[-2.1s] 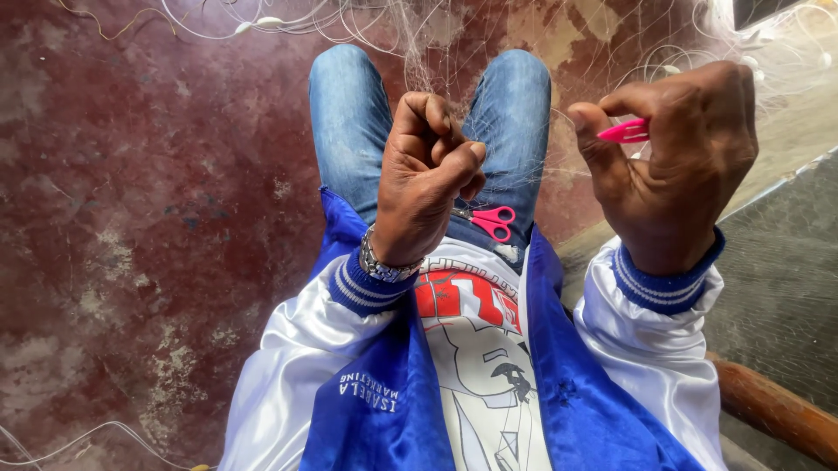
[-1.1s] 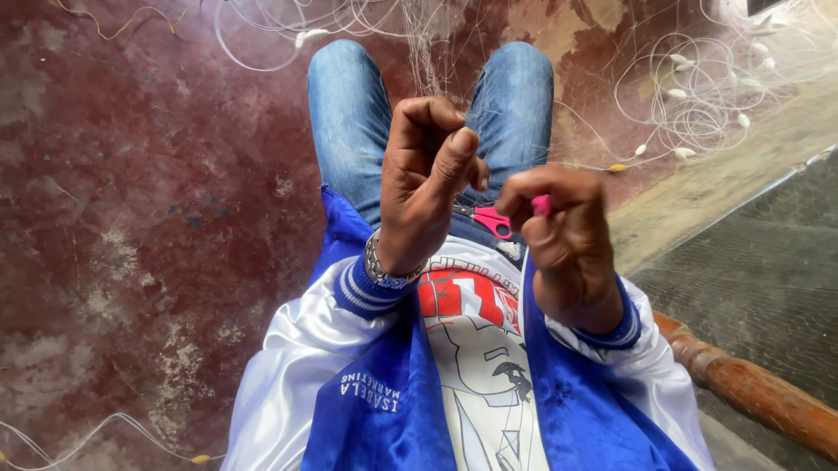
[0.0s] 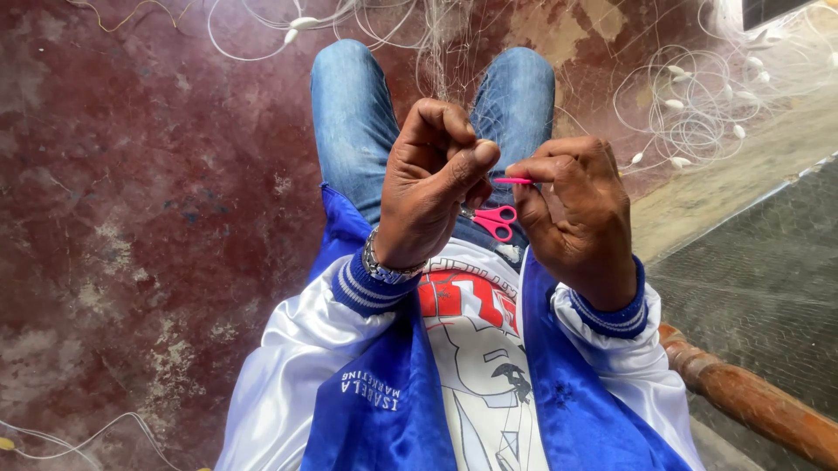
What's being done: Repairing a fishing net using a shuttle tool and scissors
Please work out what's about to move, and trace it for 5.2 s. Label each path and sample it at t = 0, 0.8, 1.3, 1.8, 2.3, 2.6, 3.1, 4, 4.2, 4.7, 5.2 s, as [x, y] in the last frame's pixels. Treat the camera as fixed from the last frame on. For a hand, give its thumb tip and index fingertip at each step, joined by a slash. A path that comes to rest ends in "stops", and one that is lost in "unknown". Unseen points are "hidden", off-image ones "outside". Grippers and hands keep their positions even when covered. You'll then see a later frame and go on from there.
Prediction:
pink plastic netting shuttle: [524, 181] [533, 175] [681, 372] [557, 219] [541, 200] [594, 214] [601, 186] [611, 226] [643, 235] [585, 143] [549, 156]
clear nylon fishing net: [452, 89] [446, 89] [446, 89] [453, 94] [434, 95] [434, 94] [440, 97] [436, 95] [440, 95] [437, 96] [446, 97]
left hand: [489, 150]/[459, 138] [492, 144]/[464, 137] [499, 156]/[473, 135] [496, 168]/[470, 136] [468, 161]/[442, 129] [473, 160]/[447, 128] [479, 167]/[456, 131] [471, 165]/[445, 130] [473, 166]/[447, 131] [467, 161]/[433, 139] [504, 166]/[456, 154]
right hand: [518, 183]/[515, 171] [517, 187]/[530, 147] [659, 371]/[672, 353] [539, 214]/[534, 206] [523, 196]/[510, 192] [560, 199]/[574, 166] [564, 183]/[563, 144] [571, 212]/[571, 220] [600, 222]/[585, 220] [596, 151]/[597, 114] [543, 169]/[556, 133]

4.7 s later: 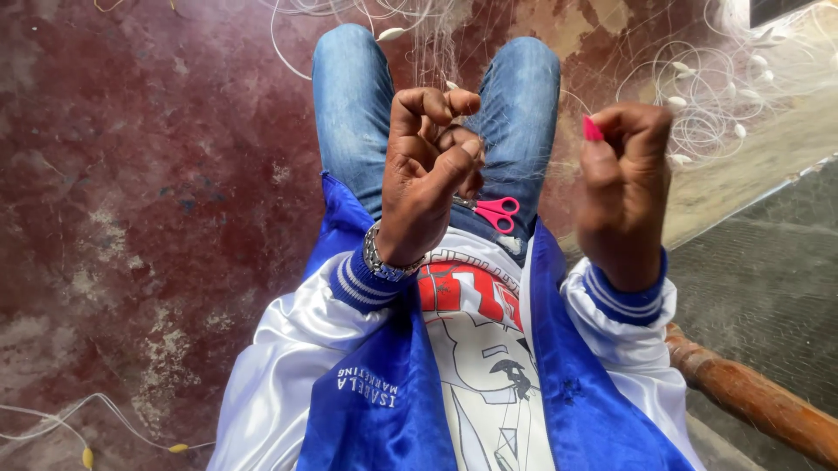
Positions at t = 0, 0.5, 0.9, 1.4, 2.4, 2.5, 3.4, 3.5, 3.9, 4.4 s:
pink plastic netting shuttle: [594, 131] [560, 140] [490, 299] [717, 332] [462, 299] [544, 218] [697, 282] [627, 216] [582, 217] [633, 236]
clear nylon fishing net: [445, 79] [455, 79] [461, 76] [452, 72] [469, 76] [472, 76] [477, 85] [479, 83] [484, 86] [483, 89]
left hand: [473, 147]/[439, 124] [512, 152]/[463, 139] [485, 137]/[458, 125] [465, 122]/[439, 114] [511, 150]/[481, 124] [506, 150]/[480, 122] [519, 153]/[496, 133] [523, 155]/[497, 133] [530, 166]/[498, 132] [535, 175]/[503, 140]
right hand: [606, 139]/[609, 102] [554, 153]/[568, 117] [470, 349]/[458, 348] [711, 328]/[718, 312] [477, 296]/[450, 292] [561, 232]/[525, 212] [670, 247]/[649, 243] [610, 212]/[604, 169] [556, 200]/[560, 177] [592, 226]/[575, 215]

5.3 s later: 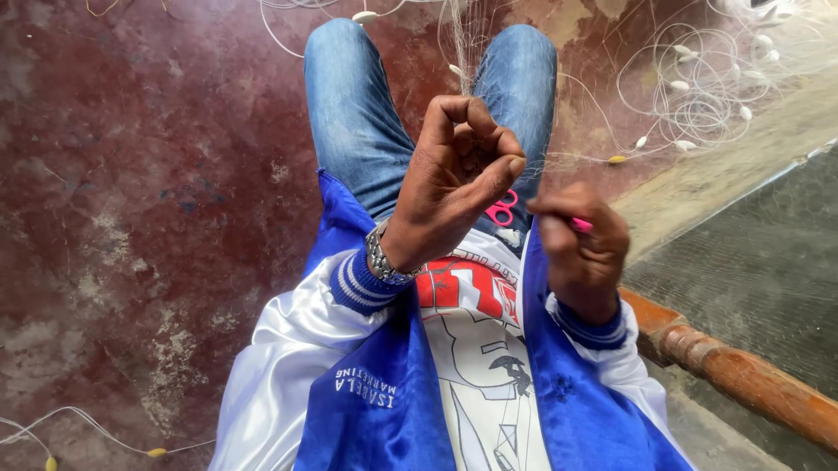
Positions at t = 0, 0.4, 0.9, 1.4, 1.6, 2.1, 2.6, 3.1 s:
pink plastic netting shuttle: [580, 225] [674, 189] [646, 179] [604, 212] [611, 173] [524, 133] [544, 122] [517, 152]
clear nylon fishing net: [467, 82] [468, 81] [460, 75] [456, 79] [448, 71] stops
left hand: [520, 163]/[486, 136] [506, 159]/[483, 129] [491, 143]/[463, 135] [519, 138]/[501, 114] [491, 127]/[477, 121] [476, 120]/[469, 117] [475, 120]/[468, 118] [493, 122]/[486, 127]
right hand: [548, 212]/[532, 207] [630, 186]/[619, 187] [639, 191]/[606, 182] [608, 235]/[579, 184] [595, 181]/[594, 159] [526, 131]/[528, 116] [564, 125]/[569, 116] [500, 174]/[492, 147]

